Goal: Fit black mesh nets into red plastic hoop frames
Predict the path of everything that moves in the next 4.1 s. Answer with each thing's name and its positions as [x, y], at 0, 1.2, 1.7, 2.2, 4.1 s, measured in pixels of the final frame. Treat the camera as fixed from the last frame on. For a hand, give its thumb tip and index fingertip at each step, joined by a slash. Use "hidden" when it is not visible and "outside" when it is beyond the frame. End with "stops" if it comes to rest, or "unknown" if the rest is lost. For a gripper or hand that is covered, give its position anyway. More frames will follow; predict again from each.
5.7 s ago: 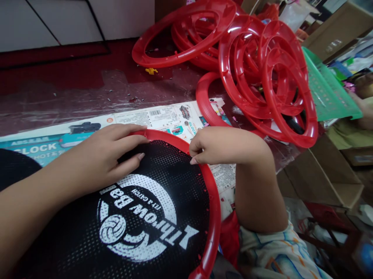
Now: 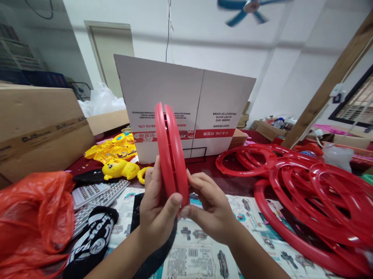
black mesh net with white logo: hidden hidden [194, 187] hidden [183, 222]
red plastic hoop frame: [165, 157] [168, 158] [180, 188] [181, 262] [184, 214]
red plastic hoop frame: [177, 155] [180, 158] [191, 191] [180, 240] [183, 196]
left hand: [177, 192]/[159, 158] [178, 202]/[162, 163] [180, 197]/[171, 162] unknown
right hand: [180, 214]/[182, 176] [178, 221]/[182, 185] [191, 221]/[197, 176] [233, 242]/[228, 225] [229, 216]/[239, 209]

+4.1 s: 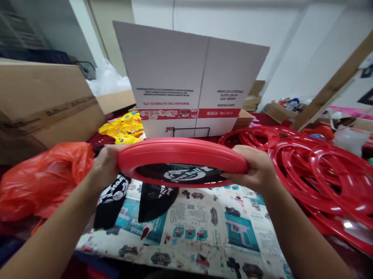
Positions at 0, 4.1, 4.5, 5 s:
red plastic hoop frame: [182, 168] [191, 201] [189, 197] [189, 198]
red plastic hoop frame: [182, 155] [192, 190] [189, 184] [188, 187]
left hand: [107, 144]/[141, 156] [125, 176]/[151, 160] [167, 178]/[168, 174] [133, 166]/[148, 161]
right hand: [220, 172]/[229, 167] [224, 221]/[223, 203] [202, 210]/[211, 184] [224, 208]/[225, 194]

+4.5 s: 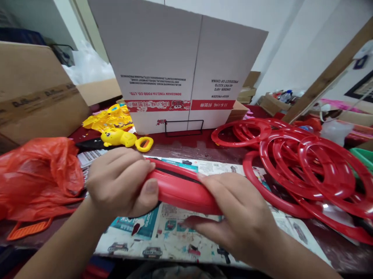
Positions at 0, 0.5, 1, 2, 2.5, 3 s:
black mesh net with white logo: [175, 170] [169, 173] [176, 178] [189, 187] [204, 194] [207, 192]
red plastic hoop frame: [178, 195] [178, 196] [173, 190] [196, 214] [202, 217] [202, 211]
red plastic hoop frame: [178, 181] [178, 184] [174, 179] [197, 200] [203, 203] [204, 200]
left hand: [153, 176]/[155, 171] [114, 163]/[134, 157] unknown
right hand: [192, 208]/[202, 181] [216, 204]/[217, 190] [197, 200]/[196, 181] [238, 230]/[237, 213] [228, 239]/[225, 225] [247, 252]/[245, 216]

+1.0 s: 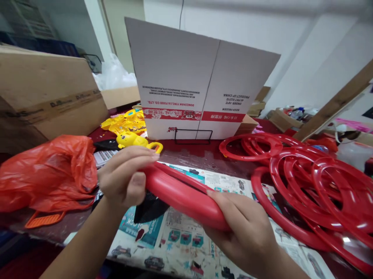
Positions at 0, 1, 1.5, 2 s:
black mesh net with white logo: [186, 188] [198, 198] [213, 208] [215, 206]
red plastic hoop frame: [184, 200] [203, 227] [210, 232] [211, 225]
red plastic hoop frame: [185, 189] [205, 212] [212, 217] [212, 214]
right hand: [207, 213]/[207, 193] [245, 250]/[244, 231] [237, 259]/[234, 243] [255, 275]/[254, 236]

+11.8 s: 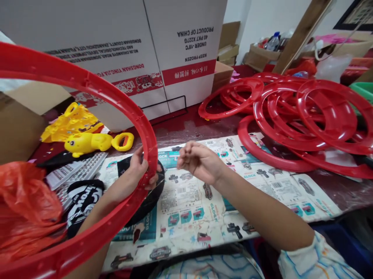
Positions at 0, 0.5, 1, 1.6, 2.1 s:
red plastic hoop frame: hidden [34, 190] [26, 191] [85, 179] [109, 181]
right hand: [186, 154]/[188, 151] [244, 124]/[249, 121] [213, 145]/[211, 138] [171, 185]/[170, 186] [172, 185]/[176, 189]

